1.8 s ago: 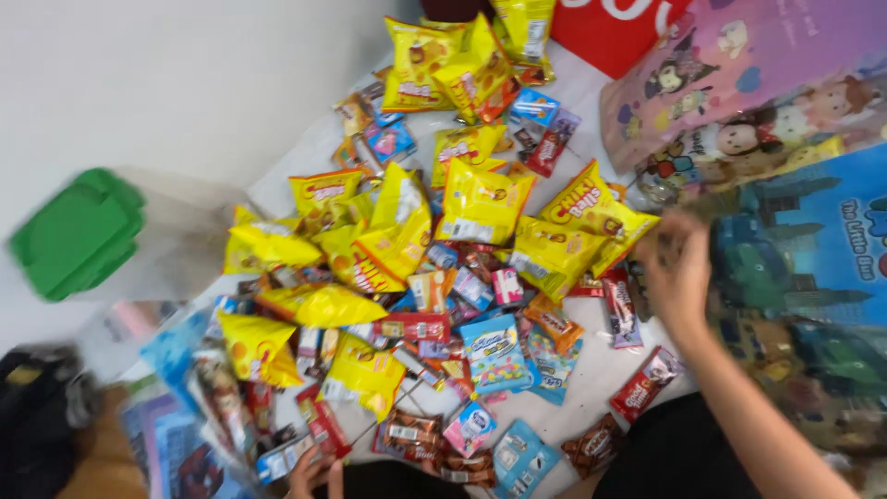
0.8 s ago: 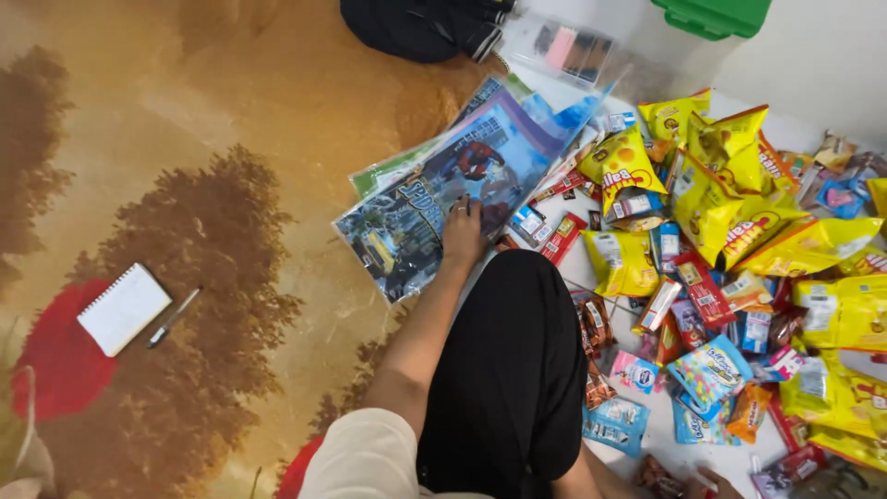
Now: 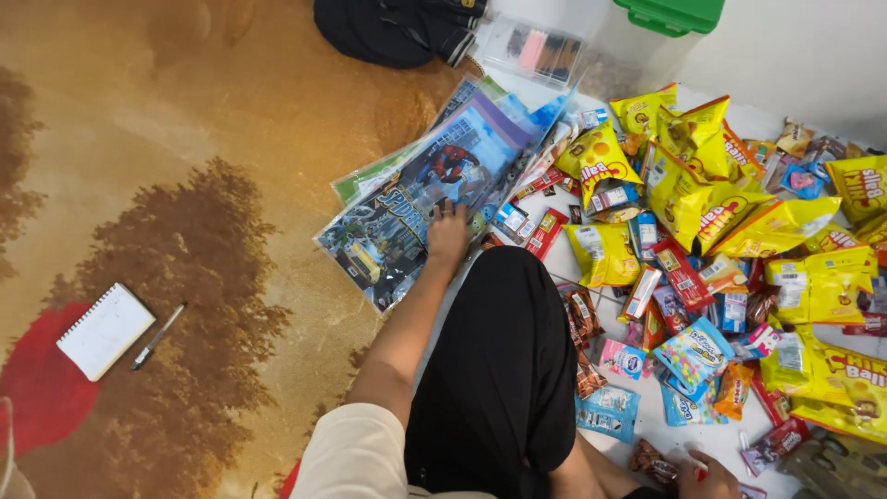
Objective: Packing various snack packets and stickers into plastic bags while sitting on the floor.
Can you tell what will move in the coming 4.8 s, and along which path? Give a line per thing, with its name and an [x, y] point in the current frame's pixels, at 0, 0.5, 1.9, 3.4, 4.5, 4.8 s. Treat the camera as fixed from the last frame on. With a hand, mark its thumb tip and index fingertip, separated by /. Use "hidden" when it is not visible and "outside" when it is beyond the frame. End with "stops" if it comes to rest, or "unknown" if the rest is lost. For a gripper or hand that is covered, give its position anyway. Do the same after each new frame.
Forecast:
Spider-Man plastic bag: [419, 204] [422, 199] [690, 336] [759, 371] [784, 387] [770, 376]
left hand: [455, 222]/[460, 209] [469, 216]/[457, 210] [669, 387]/[657, 389] [645, 383]/[647, 364] [628, 389]/[667, 393] [620, 391]/[659, 395]
right hand: [686, 459]/[693, 448] [683, 459]/[691, 449] [693, 453]/[751, 450] [666, 428]/[682, 429] [688, 447]/[692, 448] [670, 443]/[680, 442]

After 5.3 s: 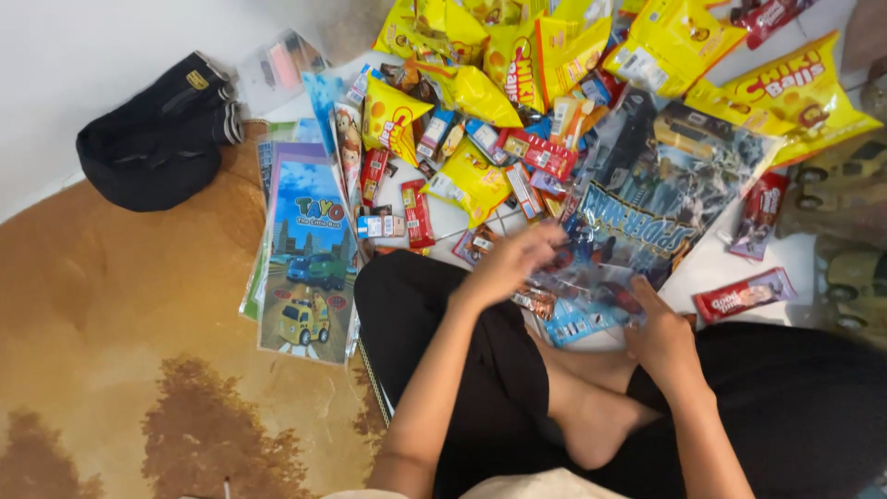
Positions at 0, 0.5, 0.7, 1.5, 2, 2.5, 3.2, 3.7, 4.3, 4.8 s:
Spider-Man plastic bag: [654, 201] [655, 202] [647, 199] [708, 200] [718, 202] [716, 200] [726, 197] [720, 196] [700, 202] [712, 206]
small blue milk carton: [486, 140] [486, 144] [478, 138] [574, 225] [633, 279] [634, 283] [633, 287] [633, 290] [625, 288] [626, 288]
yellow and white wafer bar: [523, 190] [523, 190] [523, 190] [523, 190] [523, 190] [525, 199] [678, 271] [658, 285] stops
left hand: [548, 255]/[569, 240] [468, 160]/[481, 128] [483, 140]/[462, 134] [637, 270]/[649, 270] [611, 270]/[619, 253] [527, 200]/[535, 197] [691, 287]/[698, 261] [661, 247]/[659, 228] [552, 193]/[556, 176] [563, 205]/[562, 166]
right hand: [634, 328]/[632, 282] [638, 328]/[641, 278] [634, 328]/[635, 280] [636, 318]/[658, 272] [642, 309]/[663, 264] [643, 310]/[663, 265] [634, 313]/[660, 268] [645, 307]/[670, 262] stops

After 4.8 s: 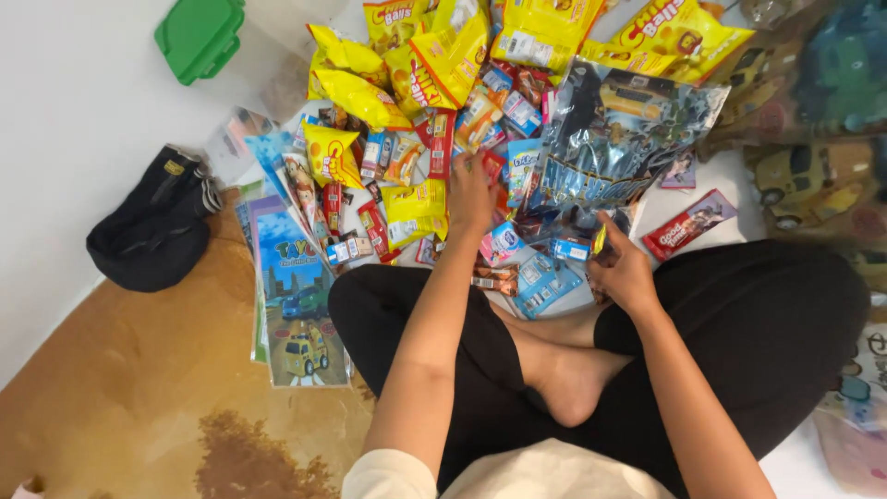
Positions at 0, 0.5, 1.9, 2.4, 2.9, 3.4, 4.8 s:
red Good Time cookie packet: [491, 166] [541, 203] [597, 245] stops
small dark candy packet: [458, 191] [458, 191] [458, 191] [456, 197] [564, 218] hidden hidden
left hand: [496, 190]/[483, 156] [559, 229]/[548, 179] [541, 227]/[545, 198] [462, 205]/[467, 195] [565, 226]/[571, 221] [495, 190]/[495, 180] [510, 235]/[508, 218]

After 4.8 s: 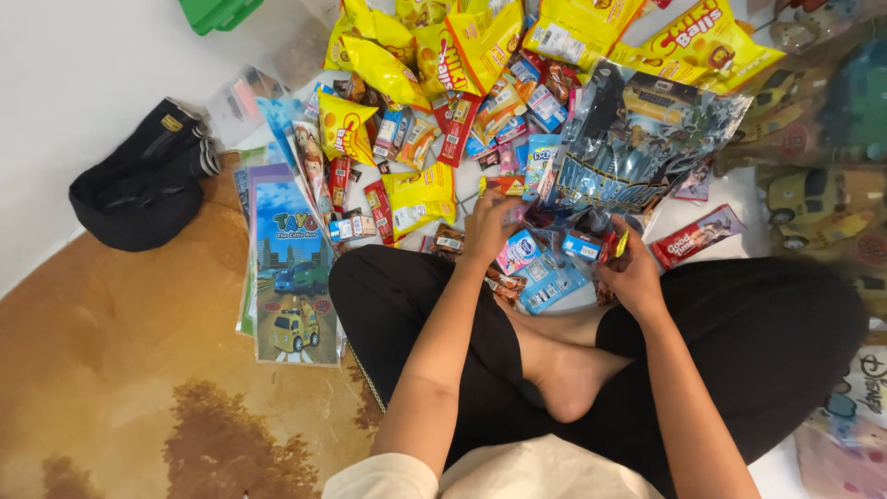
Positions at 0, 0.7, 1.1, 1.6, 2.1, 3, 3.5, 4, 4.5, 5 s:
Spider-Man plastic bag: [635, 152] [637, 153] [641, 150] [631, 152] [624, 151] [637, 153] [627, 156] [625, 169] [573, 214] [560, 218]
small blue milk carton: [581, 248] [581, 246] [583, 246] [580, 246] [583, 243] [584, 248] [579, 246] [577, 259] [557, 251] [547, 258]
small pink candy packet: [513, 215] [499, 213] [596, 225] [579, 214] [576, 214] hidden hidden hidden hidden hidden
brown chocolate snack packet: [450, 240] [450, 240] [450, 240] [454, 240] [457, 240] [572, 227] [552, 237] [553, 244] hidden hidden
left hand: [520, 225]/[520, 207] [510, 211]/[507, 211] [588, 218]/[603, 219] [486, 216]/[505, 206] [454, 240]/[450, 226] [577, 228]/[567, 206] [551, 251]/[547, 203] [538, 219]/[533, 219] [500, 202]/[495, 217] [452, 201]/[397, 169]
right hand: [599, 266]/[617, 217] [598, 265]/[615, 215] [596, 263]/[616, 215] [598, 264]/[615, 214] [598, 264]/[615, 214] [597, 264]/[613, 216] [597, 265]/[614, 215] [607, 265]/[619, 199] [638, 260]/[631, 166] [607, 258]/[609, 177]

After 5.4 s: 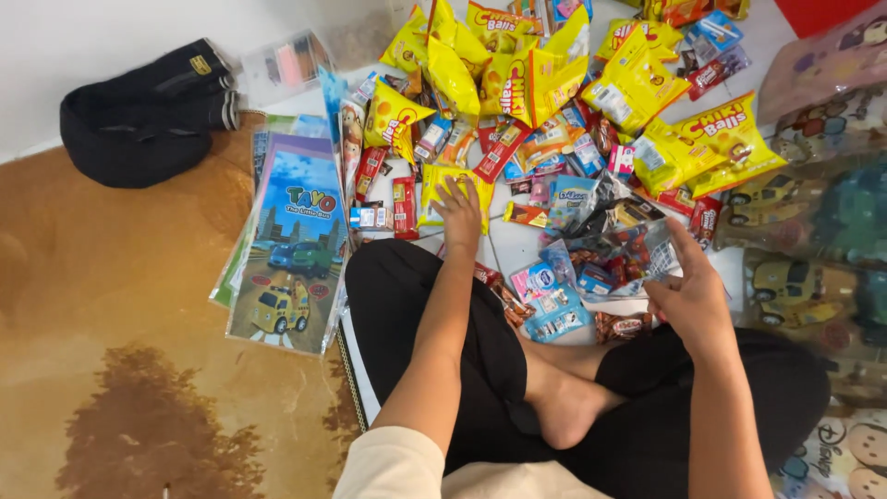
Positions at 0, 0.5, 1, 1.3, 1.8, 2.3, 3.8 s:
Spider-Man plastic bag: [617, 243] [622, 247] [612, 278] [614, 274] [620, 273] [620, 268] [654, 268]
yellow Chiki Balls bag: [455, 198] [513, 156] [616, 237] [627, 239] [640, 248] [650, 254] [702, 242]
left hand: [474, 206]/[466, 178] [501, 174]/[490, 145] [585, 229]/[599, 203] [595, 228]/[616, 200] [594, 235]/[625, 215] [582, 237]/[594, 217] [656, 218]/[636, 210]
right hand: [653, 285]/[670, 221] [654, 287]/[670, 222] [664, 295]/[677, 227] [664, 297]/[680, 236] [668, 293]/[677, 228] [669, 293]/[680, 227] [673, 298]/[675, 216]

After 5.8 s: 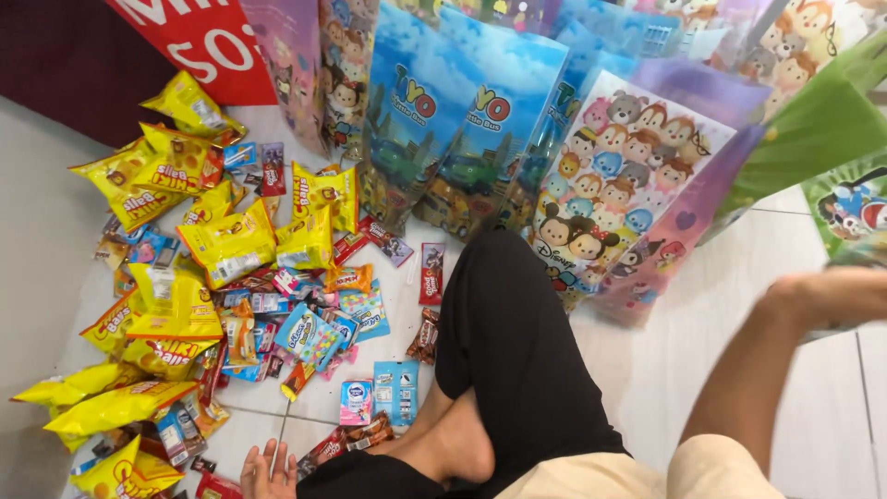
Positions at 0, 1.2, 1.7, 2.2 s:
left hand: [257, 455]/[258, 450] outside outside outside

